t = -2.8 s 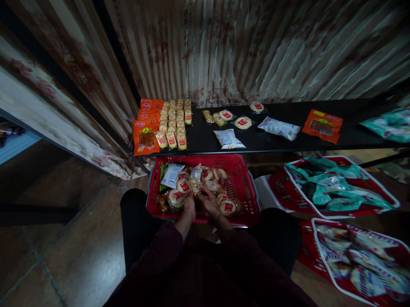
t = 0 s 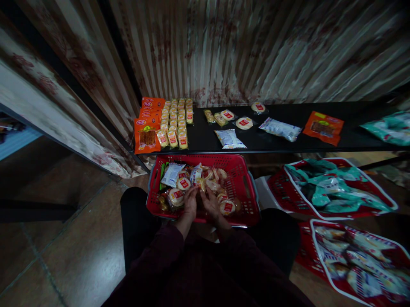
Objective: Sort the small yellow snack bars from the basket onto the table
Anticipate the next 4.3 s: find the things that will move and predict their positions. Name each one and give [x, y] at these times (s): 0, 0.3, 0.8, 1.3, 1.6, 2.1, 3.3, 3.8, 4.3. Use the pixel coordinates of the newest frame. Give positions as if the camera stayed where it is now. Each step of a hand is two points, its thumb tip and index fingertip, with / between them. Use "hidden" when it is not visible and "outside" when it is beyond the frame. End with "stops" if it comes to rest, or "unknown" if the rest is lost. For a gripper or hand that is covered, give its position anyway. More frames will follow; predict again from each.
small yellow snack bar: [201, 184] [200, 184] [201, 186] [201, 186] [200, 186] [199, 186] [198, 181] [199, 163] [200, 148]
left hand: [195, 190]/[198, 187] [198, 191]/[199, 187] [200, 194]/[199, 187] [198, 195]/[198, 185] [196, 195]/[196, 184] [195, 195]/[195, 184] [194, 191]/[196, 185] [194, 176]/[196, 167] [195, 164]/[196, 155]
right hand: [201, 190]/[201, 184] [203, 189]/[203, 185] [205, 189]/[204, 185] [203, 190]/[202, 184] [202, 192]/[200, 184] [200, 193]/[200, 185] [200, 189]/[200, 180] [201, 171]/[201, 164] [201, 157]/[201, 150]

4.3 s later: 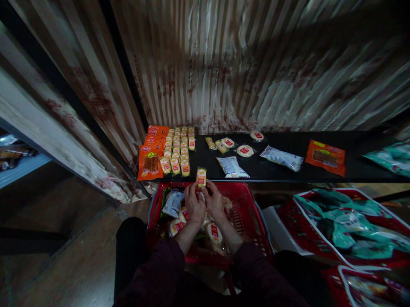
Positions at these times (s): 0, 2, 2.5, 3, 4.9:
small yellow snack bar: [201, 177] [192, 148] stops
right hand: [203, 187]/[203, 179] [196, 157]/[194, 154] [195, 159]/[193, 155] [194, 159]/[189, 153] [197, 157]/[194, 155]

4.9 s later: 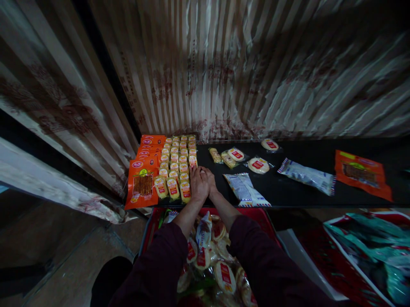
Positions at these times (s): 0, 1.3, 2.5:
left hand: [200, 173]/[201, 167] [200, 172]/[201, 167] [205, 193]/[207, 184]
right hand: [199, 173]/[195, 170] [199, 172]/[197, 173] [204, 192]/[200, 191]

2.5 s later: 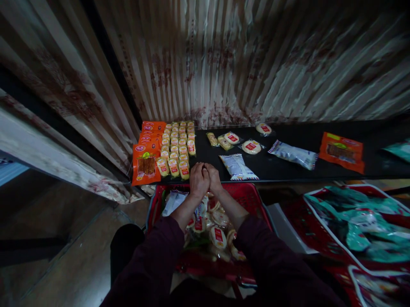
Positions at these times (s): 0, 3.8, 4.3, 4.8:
small yellow snack bar: hidden [215, 230] [211, 234] [203, 227]
left hand: [203, 170]/[204, 163] [215, 237]/[212, 231] [211, 241]/[209, 233] [206, 235]/[202, 230]
right hand: [202, 170]/[198, 169] [220, 228]/[217, 216] unknown

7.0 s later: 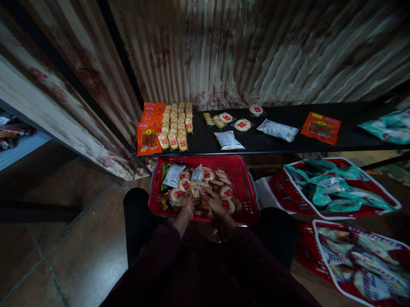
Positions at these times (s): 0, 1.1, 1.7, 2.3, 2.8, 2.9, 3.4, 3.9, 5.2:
small yellow snack bar: [194, 190] [194, 187] [197, 189] [198, 188] [199, 177] [200, 172] [199, 155] [198, 143] [193, 132]
left hand: [192, 194]/[193, 190] [195, 194]/[192, 192] [198, 195]/[194, 192] [199, 196]/[196, 190] [196, 186]/[197, 179] [195, 181]/[197, 174] [192, 167]/[195, 156] [194, 155]/[195, 144] [195, 137]/[195, 134]
right hand: [201, 193]/[200, 187] [197, 193]/[198, 189] [199, 193]/[197, 191] [200, 193]/[200, 189] [202, 184]/[201, 180] [202, 180]/[201, 176] [201, 162]/[200, 158] [201, 150]/[200, 144] [197, 139]/[196, 136]

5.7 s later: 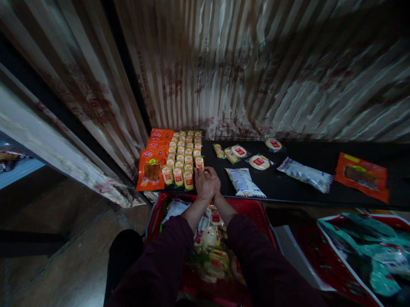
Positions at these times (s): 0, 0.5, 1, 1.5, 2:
left hand: [213, 169]/[209, 165] [212, 174]/[209, 167] [197, 187]/[199, 172] [193, 185]/[196, 171] [194, 185]/[195, 170]

